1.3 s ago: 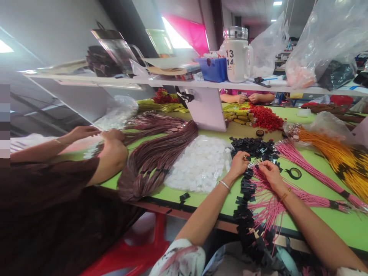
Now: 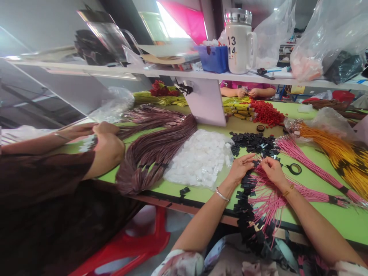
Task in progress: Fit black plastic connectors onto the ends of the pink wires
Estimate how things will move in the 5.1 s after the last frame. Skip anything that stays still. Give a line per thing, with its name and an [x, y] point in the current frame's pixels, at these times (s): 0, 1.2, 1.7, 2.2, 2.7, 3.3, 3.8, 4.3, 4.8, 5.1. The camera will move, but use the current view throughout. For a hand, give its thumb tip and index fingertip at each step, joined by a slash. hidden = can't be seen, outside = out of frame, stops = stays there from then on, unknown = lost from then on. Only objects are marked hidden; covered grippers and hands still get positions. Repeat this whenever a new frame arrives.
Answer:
small bunch of pink wires with metal tips: [262, 171] [262, 171] [260, 166] [260, 163] [264, 154] [270, 142] [267, 146] [267, 150] [263, 153] [261, 154]
fanned bundle of pink wires with black connectors: [268, 204] [268, 204] [271, 200] [273, 201] [276, 200] [271, 190] [267, 194] stops
black plastic connector: hidden hidden hidden hidden hidden hidden [253, 146] [254, 150] [252, 156] [250, 158]
left hand: [173, 167]/[173, 156] [170, 169]/[174, 162] [173, 186]/[177, 173] [179, 199]/[174, 188] [179, 196]/[176, 185] [178, 201]/[175, 187] [171, 156]/[172, 153] [170, 157]/[172, 156] [174, 164]/[174, 158] [172, 162]/[171, 160]
right hand: [179, 165]/[180, 169] [181, 165]/[182, 168] [180, 171]/[183, 176] [173, 172]/[183, 163] unknown

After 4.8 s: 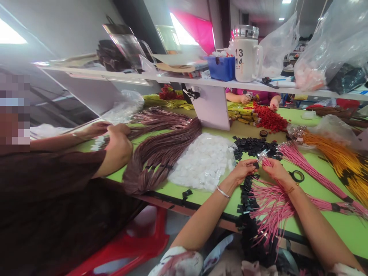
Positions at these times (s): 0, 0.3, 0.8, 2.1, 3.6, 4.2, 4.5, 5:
small bunch of pink wires with metal tips: [267, 162] [265, 163] [264, 163] [262, 166] [262, 163] [262, 164] [259, 168] [264, 158]
left hand: [176, 169]/[176, 163] [175, 168]/[174, 165] [173, 169]/[176, 168] [175, 169]/[177, 167] [175, 168]/[176, 166] [172, 168]/[173, 167] [173, 170]/[174, 170] [174, 175]/[175, 176]

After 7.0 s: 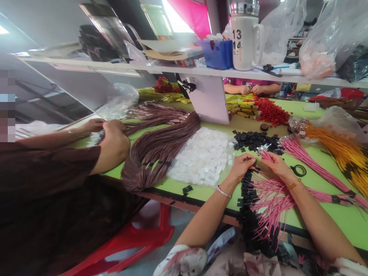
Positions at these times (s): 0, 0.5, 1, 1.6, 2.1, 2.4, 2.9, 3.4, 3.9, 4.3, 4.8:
black plastic connector: hidden hidden hidden hidden hidden hidden hidden [248, 155] [259, 163] stops
left hand: [176, 161]/[173, 161] [176, 162]/[173, 163] [176, 165]/[174, 158] [176, 164]/[175, 160] [177, 166]/[178, 161] [177, 165]/[178, 162] [163, 155]/[165, 154] [167, 160]/[167, 154] [177, 161]/[177, 159] [177, 162]/[178, 160] [176, 164]/[176, 163]

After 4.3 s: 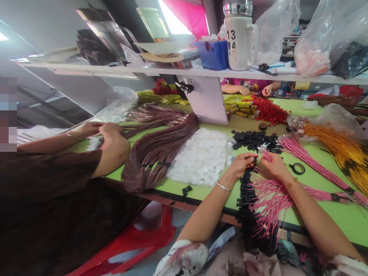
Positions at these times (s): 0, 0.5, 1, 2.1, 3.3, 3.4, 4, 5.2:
left hand: [176, 161]/[177, 159] [175, 163]/[175, 162] [150, 164]/[154, 163] [172, 161]/[171, 156] [173, 159]/[171, 157] stops

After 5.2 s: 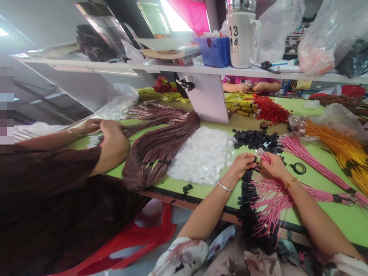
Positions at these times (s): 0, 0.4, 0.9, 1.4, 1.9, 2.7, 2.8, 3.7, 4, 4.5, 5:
small bunch of pink wires with metal tips: [265, 157] [262, 160] [276, 150] [267, 167] [270, 158] [271, 156] [271, 157] [271, 156] [271, 156] [269, 158] [269, 152]
black plastic connector: hidden hidden hidden hidden [240, 149] [259, 156] [262, 159] [261, 161] [261, 161] [262, 164] hidden
left hand: [174, 159]/[173, 159] [177, 161]/[175, 161] [162, 156]/[163, 152] [156, 152]/[160, 150] [159, 154]/[160, 147] [178, 156]/[175, 153] [181, 159]/[178, 155] [179, 160]/[179, 157] [179, 160]/[179, 157] [181, 162]/[180, 159] [163, 156]/[166, 154]
right hand: [180, 161]/[184, 165] [178, 164]/[180, 166] [188, 153]/[189, 155] [186, 175]/[187, 174] [185, 165]/[187, 166] [183, 160]/[185, 162] [183, 161]/[186, 163] [185, 161]/[188, 164] [185, 161]/[188, 164] [184, 163]/[189, 166] [183, 158]/[187, 160]

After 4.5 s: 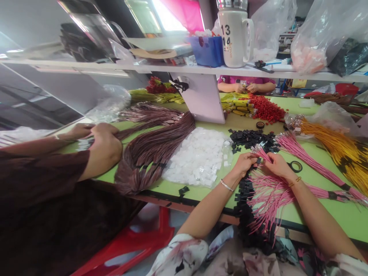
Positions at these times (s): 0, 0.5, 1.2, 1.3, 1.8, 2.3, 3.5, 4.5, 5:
black plastic connector: hidden [239, 148] [250, 150] [250, 151] [250, 152] [252, 154] hidden hidden hidden
black plastic connector: hidden hidden hidden hidden hidden hidden [244, 150] [251, 153] [251, 155]
left hand: [178, 161]/[177, 159] [160, 156]/[163, 154] [172, 158]/[170, 151] [173, 158]/[171, 151] [172, 156]/[171, 151] [176, 157]/[173, 154] [167, 156]/[166, 152] [173, 158]/[174, 154] [173, 159]/[174, 156]
right hand: [181, 162]/[186, 165] [180, 157]/[184, 159] [177, 155]/[181, 159] [178, 156]/[182, 159] [179, 153]/[184, 160] [178, 156]/[181, 160] [177, 154]/[183, 159] [178, 158]/[182, 161] [178, 160]/[180, 163]

